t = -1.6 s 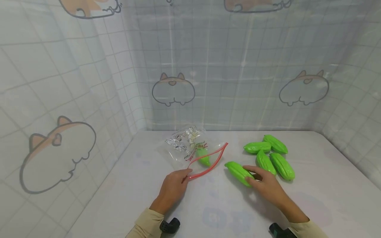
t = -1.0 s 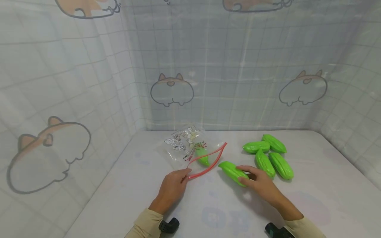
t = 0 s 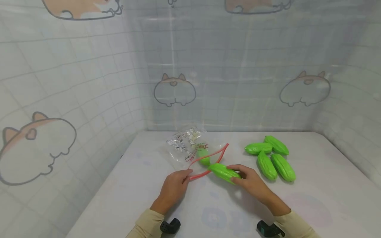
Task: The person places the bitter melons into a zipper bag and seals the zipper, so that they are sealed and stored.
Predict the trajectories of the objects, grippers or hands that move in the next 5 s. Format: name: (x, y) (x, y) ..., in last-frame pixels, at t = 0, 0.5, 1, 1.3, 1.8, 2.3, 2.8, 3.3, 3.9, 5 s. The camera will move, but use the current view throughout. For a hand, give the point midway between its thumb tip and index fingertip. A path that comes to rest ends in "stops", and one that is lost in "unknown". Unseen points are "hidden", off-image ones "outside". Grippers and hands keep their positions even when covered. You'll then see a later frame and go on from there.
green bitter melon: (224, 173) (218, 171) (213, 170) (212, 169) (210, 169) (210, 167) (209, 167) (209, 166) (208, 165) (207, 163)
right hand: (221, 174) (215, 172) (211, 172) (209, 172) (207, 172) (204, 171) (204, 170) (204, 169) (203, 169) (207, 176)

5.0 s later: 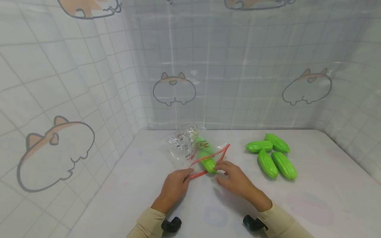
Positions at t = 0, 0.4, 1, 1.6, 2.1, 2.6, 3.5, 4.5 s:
green bitter melon: (207, 162) (206, 161) (205, 160) (205, 158) (204, 158) (203, 157) (202, 156) (201, 154)
right hand: (208, 175) (206, 180) (202, 180) (202, 178) (200, 181) (198, 179) (196, 176) (196, 175)

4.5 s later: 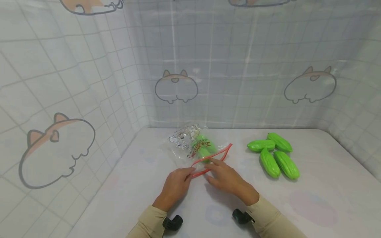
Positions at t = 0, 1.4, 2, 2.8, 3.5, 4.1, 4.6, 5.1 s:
right hand: (198, 174) (241, 167) (260, 161) (263, 164) (261, 167) (259, 168) (260, 167) (260, 164)

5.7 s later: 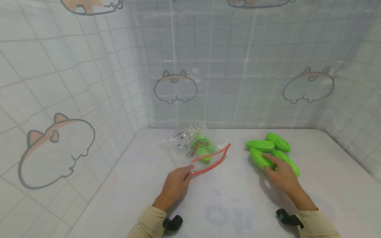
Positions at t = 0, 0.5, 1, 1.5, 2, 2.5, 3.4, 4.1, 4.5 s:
green bitter melon: (261, 159) (259, 158) (256, 160) (251, 162) (248, 164) (242, 167) (234, 168) (226, 168) (223, 168)
right hand: (258, 162) (255, 159) (251, 162) (248, 164) (245, 166) (239, 168) (231, 170) (222, 170) (220, 169)

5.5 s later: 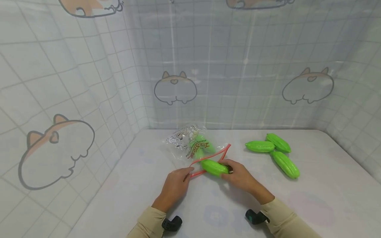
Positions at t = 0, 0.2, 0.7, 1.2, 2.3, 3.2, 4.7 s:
green bitter melon: (215, 168) (214, 168) (211, 168) (210, 167) (207, 167) (207, 167) (203, 164)
right hand: (212, 169) (210, 170) (207, 169) (205, 169) (201, 169) (207, 171) (202, 176)

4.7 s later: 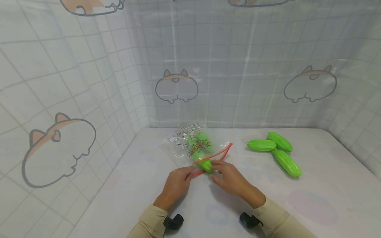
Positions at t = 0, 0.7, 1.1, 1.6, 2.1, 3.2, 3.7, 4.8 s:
green bitter melon: (204, 163) (202, 160) (202, 159) (203, 157) stops
right hand: (203, 174) (200, 173) (199, 173) (201, 176) (198, 176) (204, 174) (221, 170) (252, 163)

